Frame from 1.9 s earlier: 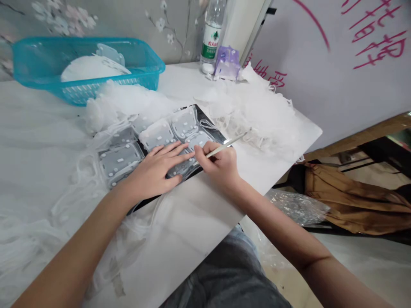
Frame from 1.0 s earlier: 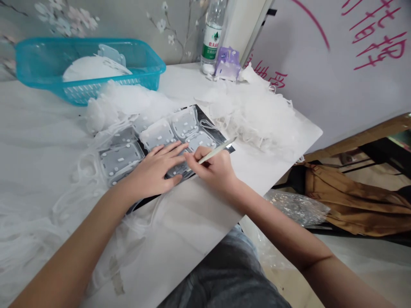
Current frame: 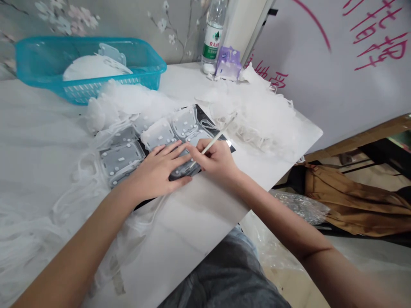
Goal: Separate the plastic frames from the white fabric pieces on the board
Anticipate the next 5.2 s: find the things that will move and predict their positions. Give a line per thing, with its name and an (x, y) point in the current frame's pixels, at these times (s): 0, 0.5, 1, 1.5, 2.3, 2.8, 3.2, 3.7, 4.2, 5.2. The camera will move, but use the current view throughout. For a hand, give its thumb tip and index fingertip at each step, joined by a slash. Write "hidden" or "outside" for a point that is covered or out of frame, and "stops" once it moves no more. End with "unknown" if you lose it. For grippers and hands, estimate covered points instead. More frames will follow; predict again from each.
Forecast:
white craft knife: (217, 136) (224, 129) (226, 132) (229, 130) (228, 133) (228, 133) (219, 126) (207, 119) (218, 114) (205, 120)
left hand: (190, 177)/(193, 153) (190, 177)/(195, 152) (193, 174)/(196, 152) (191, 171)/(196, 153) (191, 172)/(195, 153) (191, 173)/(196, 153) (192, 172)/(196, 153) (192, 173)/(195, 154) (169, 181)/(171, 159) (169, 188)/(168, 154)
right hand: (189, 146)/(206, 160) (196, 138)/(210, 153) (198, 137)/(213, 153) (200, 138)/(212, 153) (197, 140)/(209, 156) (200, 136)/(211, 153) (195, 134)/(208, 148) (190, 127)/(204, 141) (198, 123)/(213, 136) (184, 112)/(194, 132)

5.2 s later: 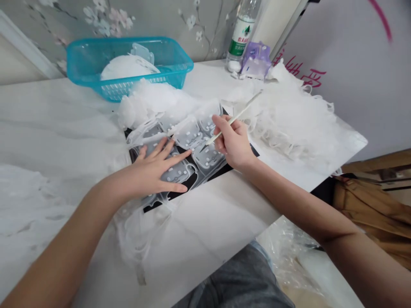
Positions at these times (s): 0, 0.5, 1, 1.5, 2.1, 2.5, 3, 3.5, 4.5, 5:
white craft knife: (232, 121) (227, 129) (209, 144) (187, 141) (201, 126) (197, 136) (205, 124) (202, 125) (200, 145) (192, 158)
left hand: (189, 186)/(188, 151) (179, 177)/(186, 147) (180, 181)/(187, 147) (181, 178)/(186, 148) (182, 180)/(188, 146) (182, 180)/(189, 149) (184, 179)/(188, 145) (182, 179)/(189, 145) (169, 196)/(178, 151) (172, 199)/(179, 150)
right hand: (211, 111)/(218, 132) (192, 138)/(213, 152) (172, 162)/(199, 168) (178, 163)/(190, 166) (187, 153)/(201, 155) (180, 160)/(195, 161) (191, 149)/(205, 150) (188, 151)/(202, 151) (167, 165)/(194, 167) (159, 185)/(182, 187)

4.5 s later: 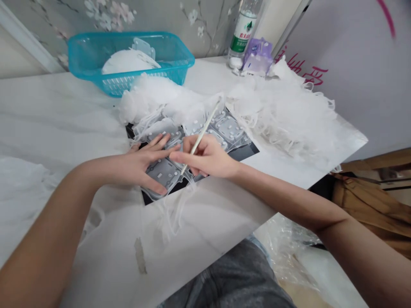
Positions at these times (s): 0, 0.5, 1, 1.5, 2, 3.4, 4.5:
white craft knife: (200, 138) (192, 152) (193, 147) (191, 145) stops
right hand: (168, 157)/(194, 160) (160, 176)/(182, 180) (173, 159)/(193, 164) (171, 160)/(187, 166) (168, 165)/(187, 173) (172, 156)/(190, 161) (171, 159)/(189, 165)

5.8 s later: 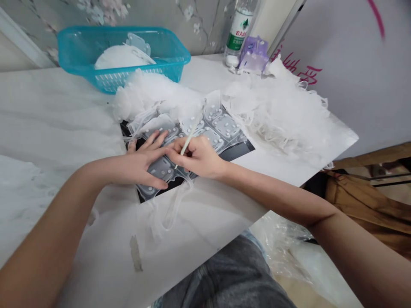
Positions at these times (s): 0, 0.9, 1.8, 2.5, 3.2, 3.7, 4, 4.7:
white craft knife: (189, 138) (190, 138) (189, 133) (191, 131) (187, 143) (185, 148) (183, 149) (236, 101)
left hand: (170, 184)/(175, 144) (171, 186)/(176, 142) (170, 187)/(174, 144) (174, 184)/(174, 142) (167, 186)/(175, 143) (160, 179)/(173, 147) (160, 184)/(174, 147) (176, 183)/(181, 167)
right hand: (167, 152)/(185, 161) (166, 152)/(184, 163) (164, 149)/(182, 160) (164, 144)/(183, 157) (159, 160)/(179, 172) (151, 173)/(179, 184) (151, 174)/(172, 186) (233, 112)/(239, 116)

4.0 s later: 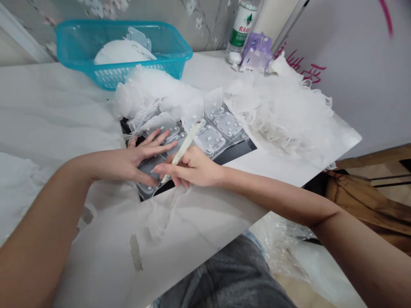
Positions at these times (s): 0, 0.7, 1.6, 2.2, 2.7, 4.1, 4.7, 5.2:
white craft knife: (184, 148) (238, 99) (237, 107) stops
white fabric sheet with plastic frames: (182, 139) (184, 134) (182, 157) (171, 170) (184, 157) (183, 167) (183, 168) (186, 166)
left hand: (160, 183)/(175, 146) (176, 182)/(181, 166) (167, 187)/(146, 198) (148, 143)/(140, 147) unknown
right hand: (151, 173)/(172, 185) (235, 111)/(241, 115) (185, 142)/(182, 125) (178, 143)/(185, 143) (179, 143)/(173, 132) (179, 136)/(181, 138) (183, 137)/(176, 132) (184, 139)/(174, 139)

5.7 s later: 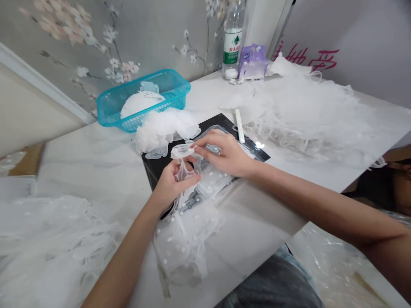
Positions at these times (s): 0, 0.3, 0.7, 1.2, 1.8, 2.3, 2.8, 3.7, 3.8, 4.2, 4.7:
left hand: (202, 179)/(194, 164) (183, 159)/(181, 168) (191, 159)/(190, 170) (192, 163)/(187, 172) (165, 159)/(165, 158) (176, 158)/(160, 148) (173, 155)/(173, 158) (170, 155)/(171, 167) (170, 155)/(171, 166) (175, 155)/(175, 167) (184, 159)/(179, 152)
right hand: (196, 149)/(193, 151) (193, 162)/(189, 159) (192, 158)/(188, 157) (209, 128)/(208, 134) (199, 144)/(204, 138) (192, 154)/(189, 156) (197, 141)/(195, 147) (194, 145)/(194, 152) (196, 144)/(195, 150) (205, 137)/(202, 144) (190, 156)/(199, 158)

